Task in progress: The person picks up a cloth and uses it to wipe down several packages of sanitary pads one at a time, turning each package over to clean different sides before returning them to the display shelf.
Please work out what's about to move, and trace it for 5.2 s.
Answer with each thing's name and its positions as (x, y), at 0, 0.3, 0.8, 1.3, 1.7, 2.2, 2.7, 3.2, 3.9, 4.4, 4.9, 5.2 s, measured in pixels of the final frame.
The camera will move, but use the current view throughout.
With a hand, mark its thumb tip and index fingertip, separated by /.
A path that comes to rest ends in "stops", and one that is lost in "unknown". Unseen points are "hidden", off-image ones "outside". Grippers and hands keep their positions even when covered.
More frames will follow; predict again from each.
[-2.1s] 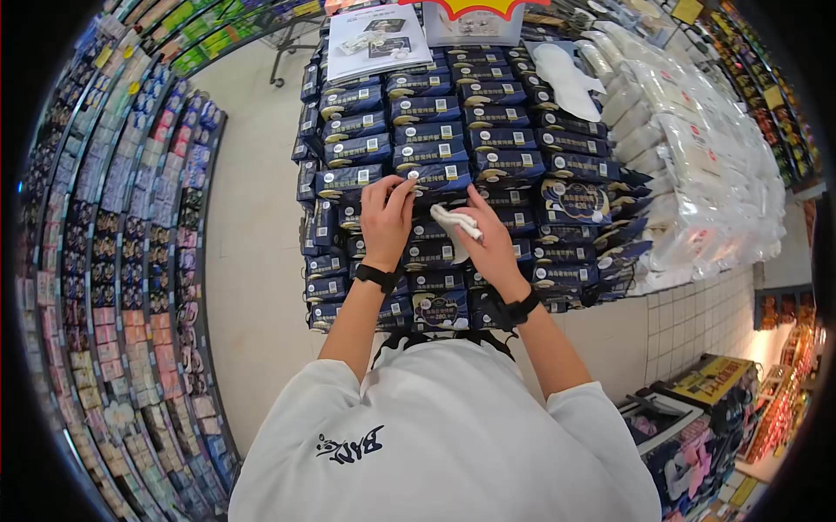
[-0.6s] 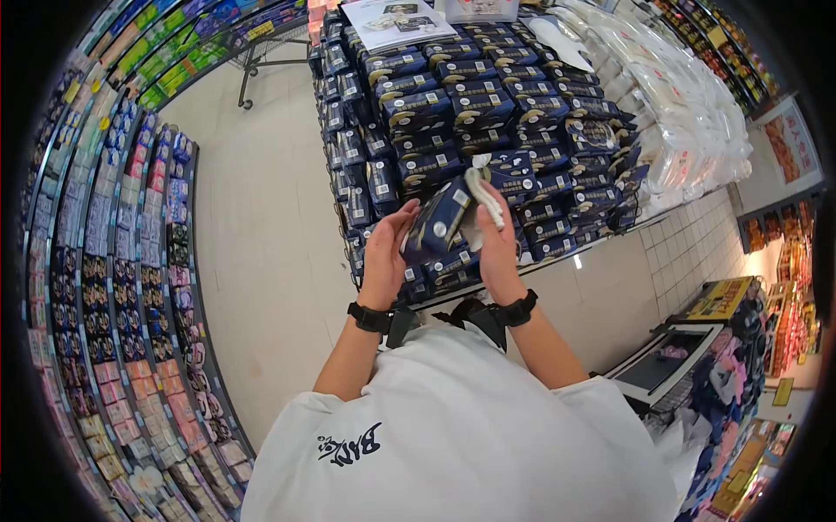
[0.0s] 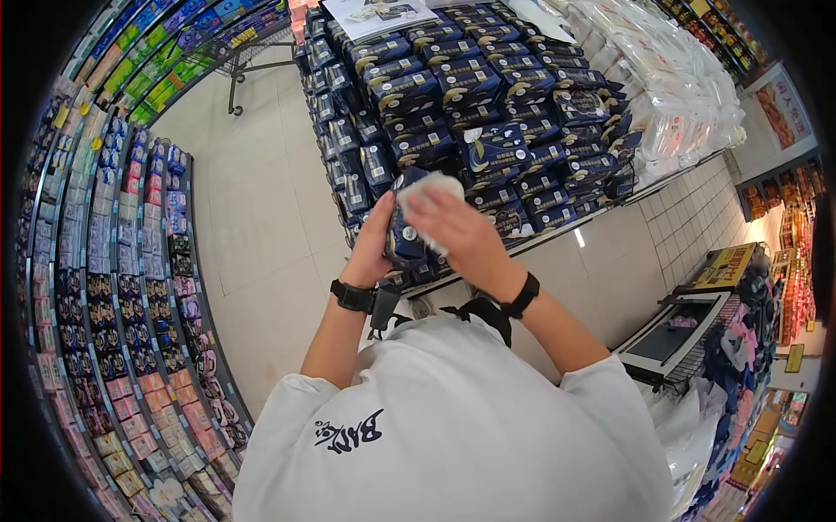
white cloth: (428, 202) (439, 193) (402, 245) (404, 243) (418, 218) (389, 262) (381, 230) (416, 190) (379, 245) (391, 258) (404, 208) (391, 180)
navy sanitary pad package: (410, 224) (421, 244) (399, 213) (390, 213) (399, 229) (385, 221) (379, 240) (383, 227) (364, 217) (365, 227) (384, 225) (391, 234)
left hand: (388, 197)/(409, 194) (403, 207)/(416, 198) (377, 207)/(406, 205) (366, 210)/(398, 210) (373, 205)/(411, 197) (352, 210)/(400, 205) (343, 215)/(386, 204) (343, 205)/(383, 198) (336, 204)/(371, 198) (335, 205)/(370, 201) (349, 195)/(377, 173) (360, 202)/(394, 191)
right hand: (440, 233)/(412, 215) (447, 222)/(418, 200) (425, 262)/(389, 246) (430, 259)/(395, 245) (434, 244)/(404, 214) (402, 282)/(368, 272) (404, 242)/(368, 237) (422, 213)/(404, 182) (409, 263)/(370, 245) (417, 261)/(383, 244) (417, 235)/(400, 192) (405, 212)/(377, 181)

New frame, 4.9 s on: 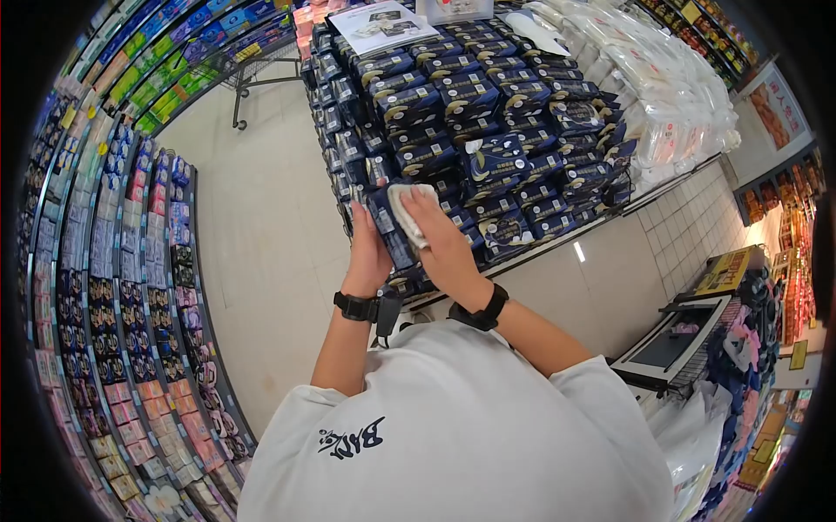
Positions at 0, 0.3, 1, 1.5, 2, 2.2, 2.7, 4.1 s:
white cloth: (410, 210) (398, 183) (362, 199) (363, 191) (451, 180) (489, 178) (562, 183) (619, 163)
navy sanitary pad package: (391, 228) (397, 237) (376, 244) (368, 229) (420, 200) (459, 192) (526, 164) (572, 175)
left hand: (358, 198)/(384, 179) (367, 205)/(400, 197) (326, 206)/(371, 194) (321, 201)/(363, 188) (392, 179)/(411, 174) (434, 171)/(424, 169) (508, 154)/(524, 161) (575, 158)/(556, 147)
right hand: (422, 237)/(407, 195) (411, 214)/(386, 183) (382, 230)/(348, 222) (391, 203)/(353, 189) (452, 196)/(444, 168) (495, 199)/(484, 163) (571, 198)/(559, 180) (626, 172)/(620, 153)

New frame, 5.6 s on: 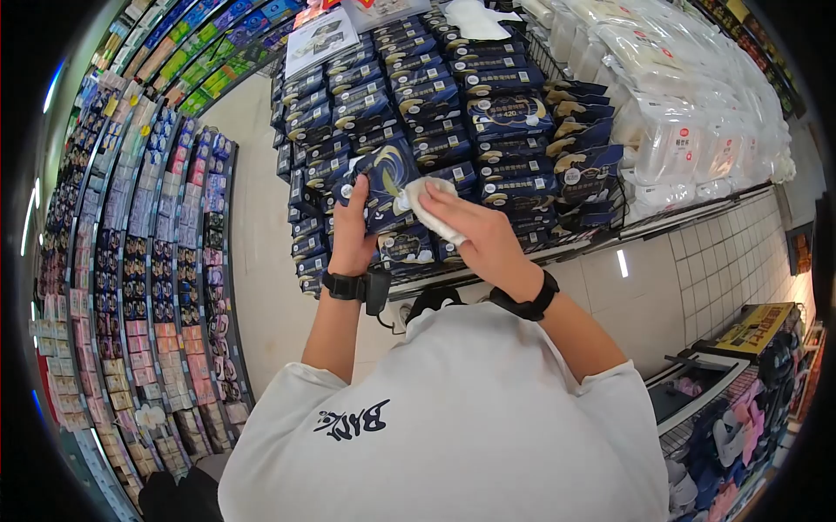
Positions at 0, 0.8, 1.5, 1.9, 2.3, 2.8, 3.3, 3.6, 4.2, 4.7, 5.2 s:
white cloth: (434, 206) (394, 217) (317, 156) (308, 166) (335, 173) (398, 209) (393, 149) (396, 151) (403, 221) (396, 208) (392, 219)
navy sanitary pad package: (383, 187) (354, 202) (315, 133) (314, 139) stops
navy sanitary pad package: (373, 170) (373, 170) (373, 170) (373, 170) (377, 171) (381, 172) (369, 131) (374, 135) (379, 152) stops
navy sanitary pad package: hidden hidden hidden hidden hidden hidden hidden hidden (394, 213) (399, 193) (397, 202)
left hand: (367, 179)/(383, 176) (314, 201)/(329, 194) (291, 151)/(279, 142) (288, 156)/(287, 139) (293, 170)/(286, 147) (360, 200)/(346, 171) (341, 142)/(328, 133) (347, 148)/(333, 131) (348, 229)/(342, 203) (359, 205)/(355, 179) (359, 212)/(361, 197)
right hand: (462, 220)/(428, 188) (398, 207)/(388, 192) (321, 153)/(317, 143) (314, 169)/(314, 161) (342, 169)/(339, 158) (402, 204)/(401, 190) (398, 139)/(395, 124) (399, 143)/(396, 134) (408, 216)/(405, 202) (402, 206)/(400, 193) (403, 229)/(398, 218)

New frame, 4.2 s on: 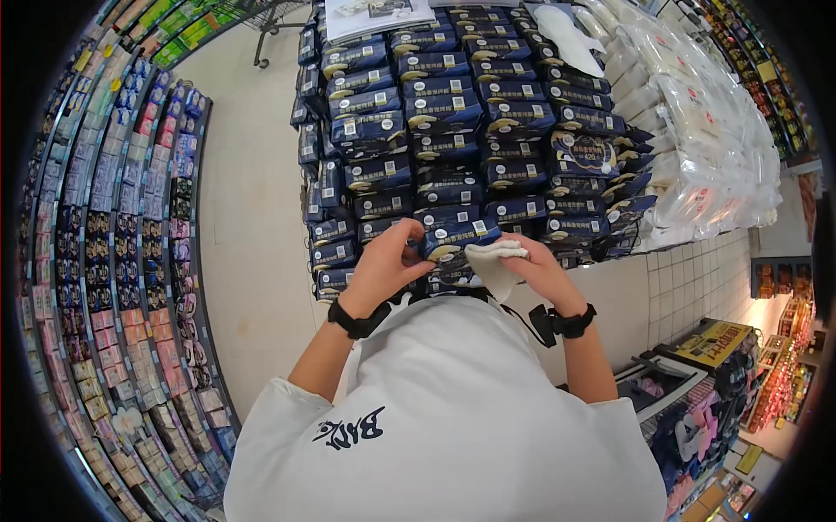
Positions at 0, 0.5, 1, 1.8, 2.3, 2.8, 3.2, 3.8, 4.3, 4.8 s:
white cloth: (494, 264) (467, 235) (462, 247) (455, 251) (535, 311) (512, 281) (501, 292) (498, 295) (505, 316) (566, 190)
navy sanitary pad package: (461, 239) (456, 209) (452, 218) (451, 224) stops
left hand: (426, 264)/(421, 231) (424, 226)/(427, 196) (421, 232)/(429, 218) (427, 240)/(431, 225) (433, 242)/(431, 216) (427, 242)/(427, 221) (386, 302)/(396, 270) (383, 283)/(394, 260) (380, 277)/(380, 257) (488, 179)/(478, 144)
right hand: (504, 261)/(494, 240) (475, 234)/(471, 218) (473, 260)/(471, 248) (468, 256)/(463, 244) (539, 307)/(534, 302) (519, 280)/(514, 273) (509, 293)/(502, 286) (504, 293)/(499, 284) (517, 314)/(513, 301) (577, 189)/(570, 166)

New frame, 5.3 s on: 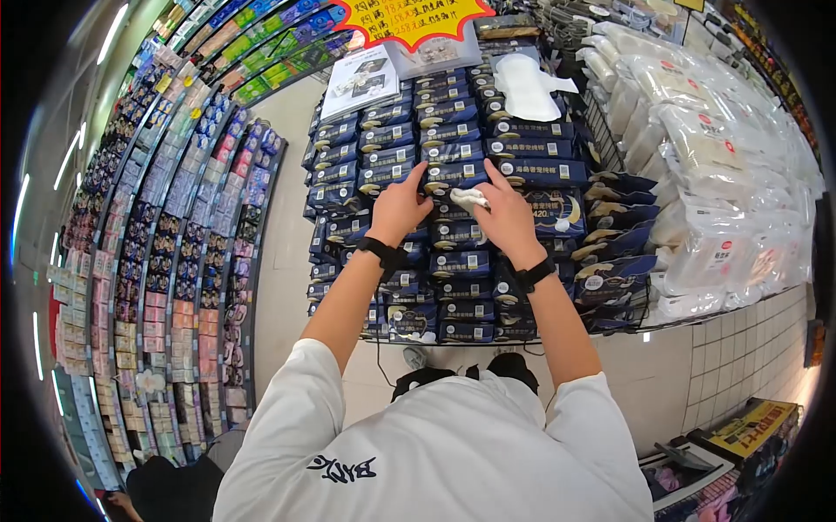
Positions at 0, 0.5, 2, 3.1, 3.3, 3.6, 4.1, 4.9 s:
white cloth: (469, 200) (467, 208) (314, 277) (485, 383) (488, 359) (462, 356) (385, 370) (319, 370)
navy sanitary pad package: (457, 175) (453, 185) (318, 275) (480, 326) (454, 346) (430, 365) (375, 387) (333, 392)
left hand: (430, 203)/(423, 166) (428, 206)/(416, 179) (292, 271)/(307, 263) (434, 327)/(481, 323) (413, 341)/(467, 330) (382, 366)/(430, 352) (345, 406)/(359, 365) (315, 407)/(313, 367)
right hand: (477, 206)/(477, 196) (476, 217)/(471, 200) (329, 301)/(304, 266) (496, 405)/(468, 399) (490, 398)/(465, 394) (472, 389)/(443, 380) (411, 376)/(375, 368) (347, 380)/(308, 372)

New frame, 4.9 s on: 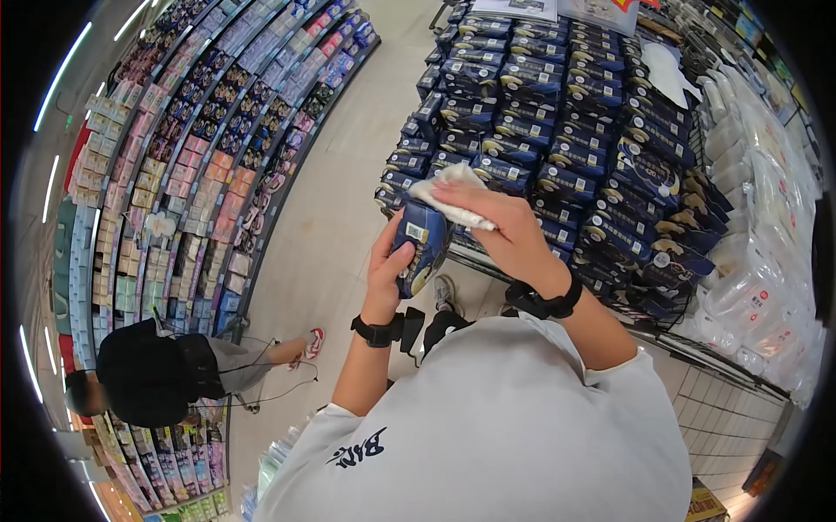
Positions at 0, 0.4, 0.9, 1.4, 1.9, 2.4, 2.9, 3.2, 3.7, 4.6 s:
white cloth: (451, 196) (457, 195) (445, 205) (444, 210) (485, 248) (493, 209) (476, 225) (467, 252) (498, 200) (441, 222)
navy sanitary pad package: (422, 244) (414, 232) (432, 245) (431, 242) (444, 209) (463, 240) (434, 238) (410, 213) (457, 211) (429, 249)
left hand: (406, 247)/(413, 208) (383, 230)/(406, 213) (398, 215)/(423, 203) (399, 211)/(419, 201) (417, 200)/(407, 189) (437, 225)/(442, 215) (415, 216)/(420, 208) (389, 205)/(401, 198) (430, 213)/(445, 201) (400, 221)/(423, 208)
right hand: (474, 220)/(440, 191) (466, 214)/(448, 182) (460, 236)/(436, 201) (468, 231)/(439, 205) (488, 232)/(475, 219) (500, 222)/(491, 196) (493, 238)/(470, 211) (480, 273)/(448, 257) (497, 223)/(490, 187) (463, 235)/(428, 221)

